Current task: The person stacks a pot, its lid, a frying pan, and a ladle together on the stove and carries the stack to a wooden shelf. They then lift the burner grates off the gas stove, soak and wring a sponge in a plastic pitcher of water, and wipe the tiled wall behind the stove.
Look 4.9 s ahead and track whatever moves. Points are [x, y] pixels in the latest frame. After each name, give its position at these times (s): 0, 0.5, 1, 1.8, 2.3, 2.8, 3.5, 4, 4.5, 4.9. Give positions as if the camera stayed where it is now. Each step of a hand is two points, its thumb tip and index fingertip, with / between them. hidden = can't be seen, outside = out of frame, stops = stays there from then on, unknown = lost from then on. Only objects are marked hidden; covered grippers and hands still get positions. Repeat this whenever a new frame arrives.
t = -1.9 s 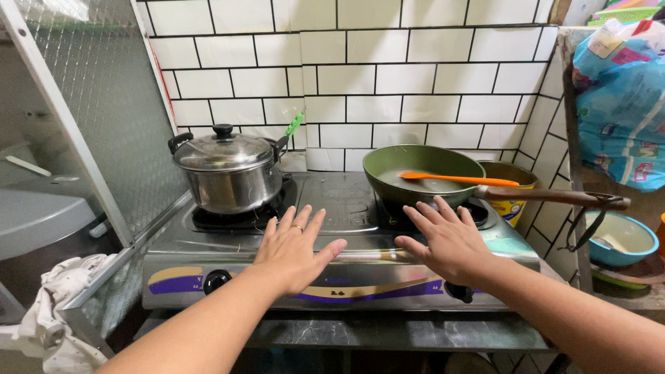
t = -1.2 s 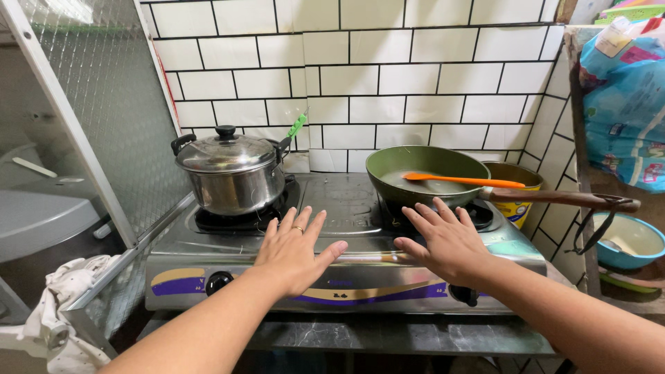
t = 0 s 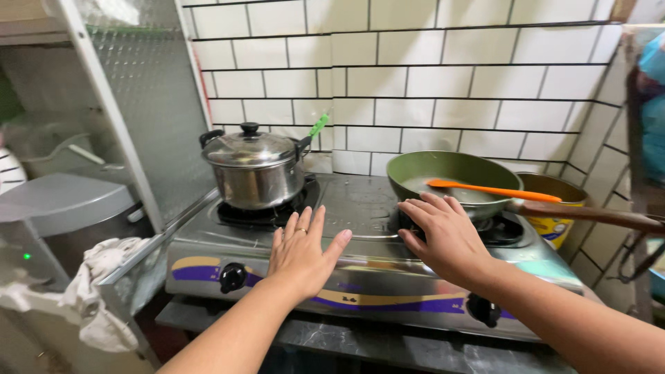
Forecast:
steel pot with black handles: [257, 179] [257, 179] [257, 179] [283, 195] [240, 152] [216, 153] [258, 159] [322, 143] [299, 142] [295, 150]
steel lid with black knob: [249, 148] [249, 148] [256, 149] [361, 107] [361, 176] [360, 223] stops
green-handled ladle: [313, 132] [313, 132] [313, 132] [313, 132] [262, 131] [244, 143] [286, 155] [352, 130] [351, 148] [355, 131]
left hand: [346, 235]/[317, 206] [249, 179]/[231, 170] [209, 146]/[199, 136] [248, 157]/[250, 150] [202, 122]/[202, 113] [179, 117]/[179, 107] [223, 115]/[223, 108] [261, 116]/[264, 109] [256, 105]/[260, 105] [236, 121]/[240, 115]
right hand: [401, 232]/[402, 203] [342, 169]/[346, 163] [262, 138]/[269, 123] [387, 79]/[392, 77] [372, 149]/[376, 148] [364, 201]/[364, 198] [334, 138]/[334, 159] [373, 120]/[376, 117] [367, 127]/[367, 134] [355, 97]/[359, 104]

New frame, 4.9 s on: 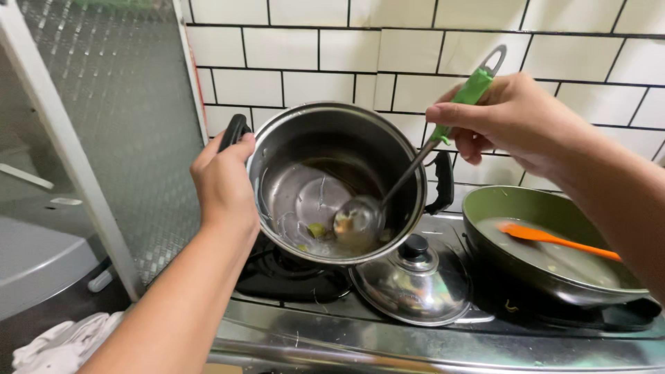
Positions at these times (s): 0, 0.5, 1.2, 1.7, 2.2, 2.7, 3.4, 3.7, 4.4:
steel pot with black handles: [337, 184] [334, 197] [397, 207] [386, 208] [306, 210] [286, 211] [287, 216] [294, 218] [294, 218]
green-handled ladle: [421, 158] [369, 176] [465, 148] [448, 173] [384, 202] [353, 199] [358, 190] stops
orange spatula: [566, 242] [566, 242] [566, 242] [566, 242] [566, 242] [566, 242] [566, 242] [566, 242] [610, 236]
left hand: [246, 137]/[250, 128] [235, 148]/[242, 143] [299, 143]/[307, 143] [293, 145]/[298, 144] [230, 157]/[231, 155] [221, 165]/[220, 164] [234, 177]/[225, 172] [246, 152]/[215, 123] [599, 240]/[579, 248]
right hand: [434, 111]/[430, 120] [381, 185]/[364, 169] [475, 163]/[463, 142] [480, 151]/[473, 150] [406, 185]/[411, 171] [370, 189]/[367, 193] [389, 197]/[390, 182] [536, 198]/[531, 191] [649, 259]/[623, 248]

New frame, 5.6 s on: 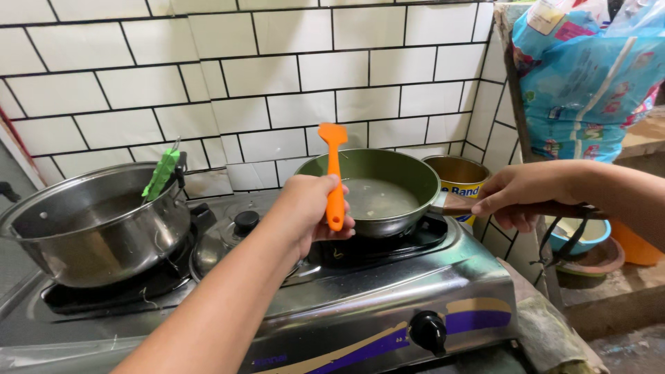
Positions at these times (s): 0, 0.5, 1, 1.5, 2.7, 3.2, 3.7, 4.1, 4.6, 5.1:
green frying pan with wooden handle: [372, 192] [372, 192] [362, 182] [307, 92] [141, 97] [131, 98] [91, 90] [66, 119] [71, 117] [83, 94]
orange spatula: [334, 175] [335, 168] [295, 171] [93, 112] outside outside outside outside outside [57, 223]
left hand: [334, 178]/[343, 194] [325, 170]/[336, 187] [297, 169]/[307, 186] [185, 109]/[209, 131] outside outside outside/[1, 228] outside/[5, 244] [30, 197]/[41, 215] [71, 192]/[119, 211]
right hand: [473, 209]/[488, 219] [470, 229]/[478, 239] [457, 223]/[471, 236] [408, 123]/[424, 139] [242, 139]/[252, 141] [248, 139]/[254, 128] [236, 123]/[228, 88] [233, 117]/[214, 91] [236, 124]/[222, 93] [242, 134]/[236, 95]

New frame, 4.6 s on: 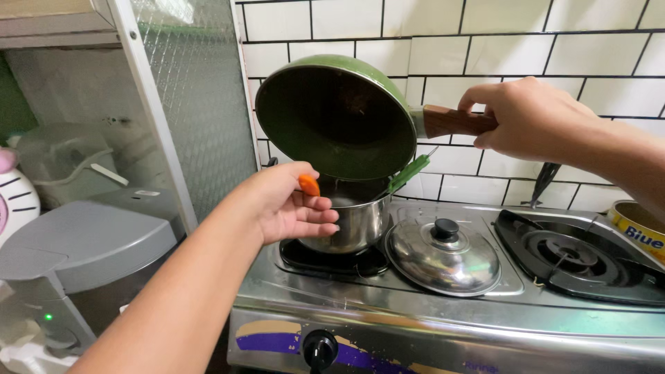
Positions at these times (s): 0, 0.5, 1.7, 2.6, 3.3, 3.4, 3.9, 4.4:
green frying pan with wooden handle: [336, 118] [351, 102] [577, 179] [589, 223] stops
orange spatula: [309, 185] [350, 198] stops
left hand: [315, 174]/[315, 188] [339, 176]/[351, 196] [527, 171]/[520, 138] [599, 244]/[585, 208] [655, 285]/[661, 243] [657, 286]/outside [652, 290]/[663, 251] [652, 286]/[663, 249]
right hand: [479, 143]/[467, 114] [482, 152]/[476, 117] outside outside outside outside outside outside

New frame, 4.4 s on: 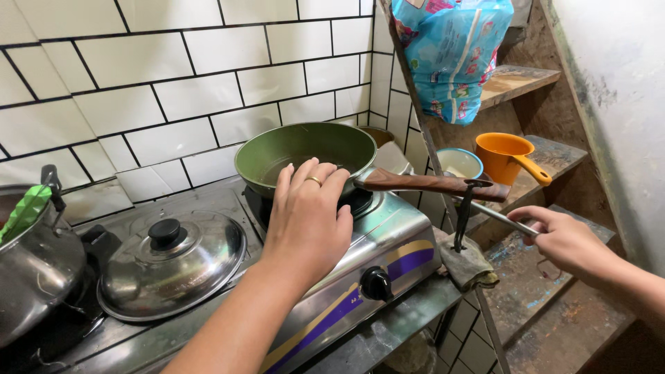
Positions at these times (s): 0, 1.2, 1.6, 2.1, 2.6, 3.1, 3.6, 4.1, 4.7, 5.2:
steel pot with black handles: [29, 270] [29, 270] [29, 270] [29, 270] [29, 270] [29, 270] [29, 270] [29, 270] outside [143, 158]
steel lid with black knob: [171, 264] [171, 264] [171, 264] [171, 264] [221, 221] [55, 95] outside outside outside [116, 77]
green-handled ladle: [21, 216] [21, 216] [21, 216] [21, 216] [21, 216] [21, 216] [21, 216] [21, 216] [59, 200] [226, 68]
orange spatula: outside outside outside outside outside outside outside outside outside [181, 104]
metal turner with pink loop: [468, 204] [25, 135] outside outside outside outside outside outside outside [248, 63]
left hand: [345, 209]/[343, 174] outside outside outside outside outside outside outside outside [28, 104]/[22, 132]
right hand: [538, 239]/[513, 218] [204, 91]/[181, 84] [87, 155]/[77, 151] [138, 159]/[148, 161] [212, 208]/[209, 193] [69, 69]/[31, 40] outside [61, 138]/[92, 143] [132, 157]/[144, 168] [260, 42]/[271, 57]

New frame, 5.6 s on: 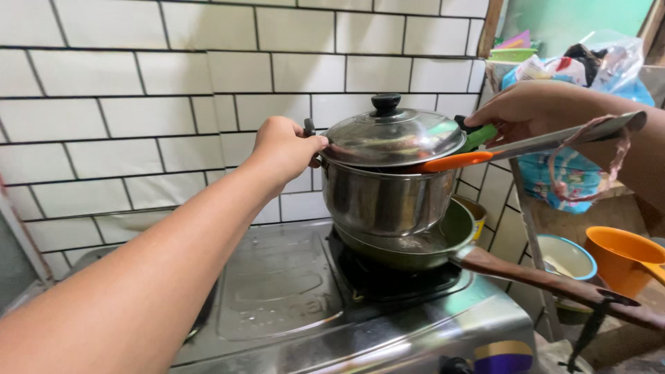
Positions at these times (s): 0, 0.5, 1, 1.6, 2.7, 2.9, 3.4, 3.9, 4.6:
steel pot with black handles: [388, 191] [401, 215] [409, 222] [410, 221] [410, 221] [410, 221] [414, 217] [419, 221] [468, 270]
steel lid with black knob: [391, 133] [404, 175] [409, 185] [416, 188] [416, 188] [416, 188] [416, 184] [424, 187] [491, 229]
green-handled ladle: [476, 138] [474, 180] [475, 185] [471, 179] [471, 179] [471, 179] [477, 180] [485, 184] [579, 224]
green frying pan with wooden handle: [407, 237] [407, 237] [407, 237] [407, 237] [407, 237] [407, 237] [402, 230] [404, 233] [434, 277]
orange spatula: [453, 162] [453, 204] [466, 210] [463, 204] [463, 204] [463, 204] [457, 199] [451, 205] [532, 255]
metal turner with pink loop: [540, 141] [515, 195] [522, 200] [522, 193] [522, 193] [522, 193] [515, 188] [511, 194] outside
left hand: [324, 141]/[316, 152] [340, 180]/[326, 190] [344, 202]/[345, 201] [327, 229]/[321, 214] outside/[277, 344] outside/[282, 345] [392, 373]/[324, 311] [387, 355]/[334, 310] outside/[364, 321]
right hand: [471, 121]/[478, 131] [463, 162]/[467, 175] [464, 169]/[470, 173] [491, 212]/[486, 215] [554, 320]/[535, 263] [547, 311]/[533, 251] [501, 263]/[512, 270] [470, 277]/[501, 289] [554, 354]/outside

